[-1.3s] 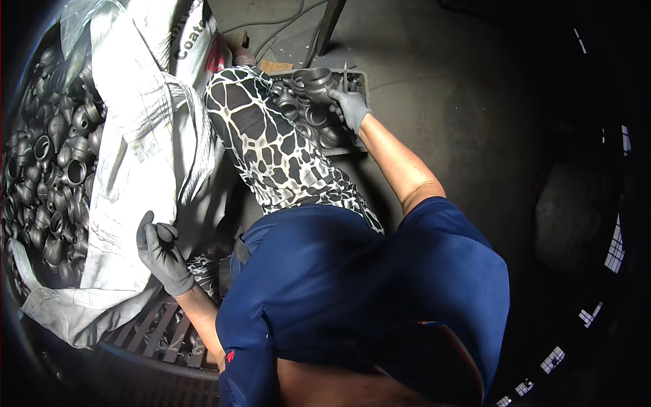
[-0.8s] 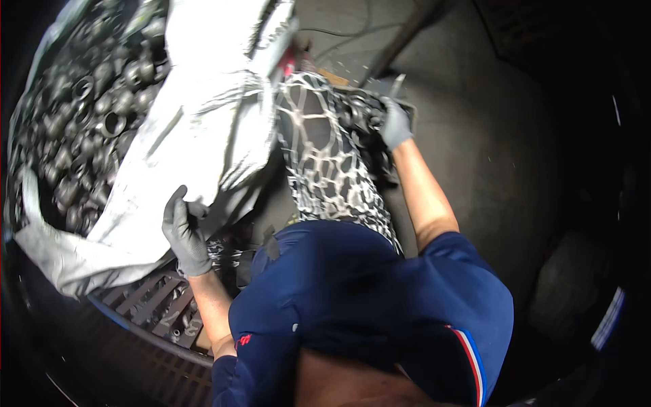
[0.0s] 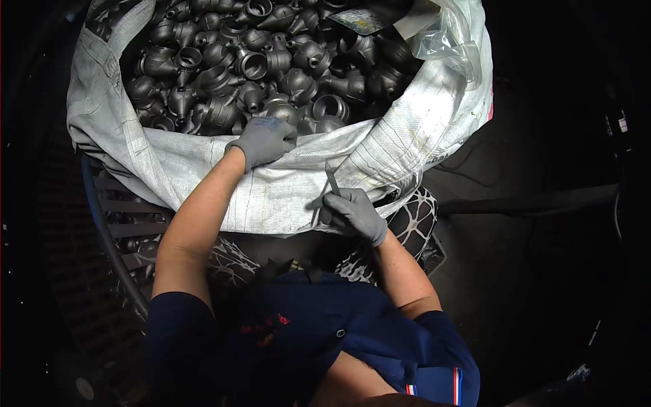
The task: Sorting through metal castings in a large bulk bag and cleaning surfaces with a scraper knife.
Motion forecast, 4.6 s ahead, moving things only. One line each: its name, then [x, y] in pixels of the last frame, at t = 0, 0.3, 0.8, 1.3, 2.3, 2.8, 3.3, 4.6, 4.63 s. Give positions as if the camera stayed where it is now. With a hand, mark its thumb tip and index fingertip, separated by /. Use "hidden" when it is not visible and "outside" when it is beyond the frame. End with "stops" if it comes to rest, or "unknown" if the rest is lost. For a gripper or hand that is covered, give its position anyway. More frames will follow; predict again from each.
flat metal scraper knife: [333, 181] [322, 182] [324, 179] [323, 178] [337, 173] [329, 187] [331, 189] [338, 194] [338, 194]
grey metal casting with tapered spout: [282, 112] [280, 108] [280, 105] [294, 102] [275, 197] [259, 201] [259, 203] [268, 212] [269, 212]
left hand: [288, 141]/[285, 133] [292, 128]/[295, 112] [324, 118]/[313, 110] [316, 116]/[312, 110] [240, 197]/[239, 186] [217, 198]/[212, 180] [218, 205]/[207, 180] [226, 201]/[223, 176] [226, 201]/[224, 177]
right hand: [327, 198]/[315, 207] [319, 200]/[310, 208] [321, 196]/[311, 203] [321, 196]/[309, 202] [328, 184]/[315, 206] [311, 206]/[301, 207] [307, 224]/[302, 201] [320, 211]/[307, 209] [318, 213]/[307, 208]

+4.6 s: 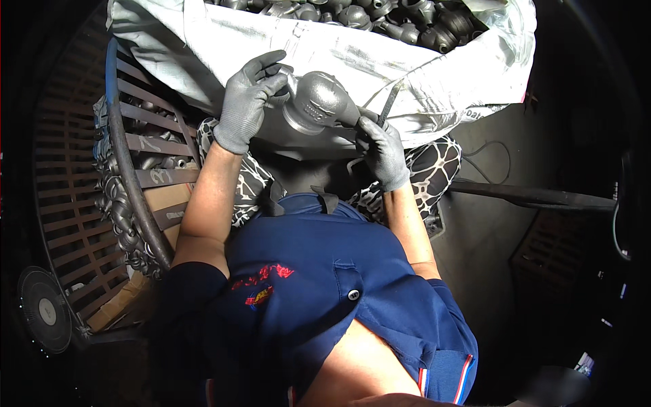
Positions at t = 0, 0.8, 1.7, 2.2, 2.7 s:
flat metal scraper knife: [389, 106] [431, 98] [436, 130] [493, 250] hidden
grey metal casting with tapered spout: [319, 101] [312, 110] [340, 103] [468, 213] [390, 230]
left hand: [281, 75]/[282, 57] [283, 75]/[305, 78] [319, 69]/[342, 73] [376, 96]/[387, 99] [341, 95]/[352, 96]
right hand: [366, 117]/[352, 113] [406, 96]/[378, 103] [423, 138]/[414, 124] [479, 237]/[476, 230] [400, 234]/[398, 234]

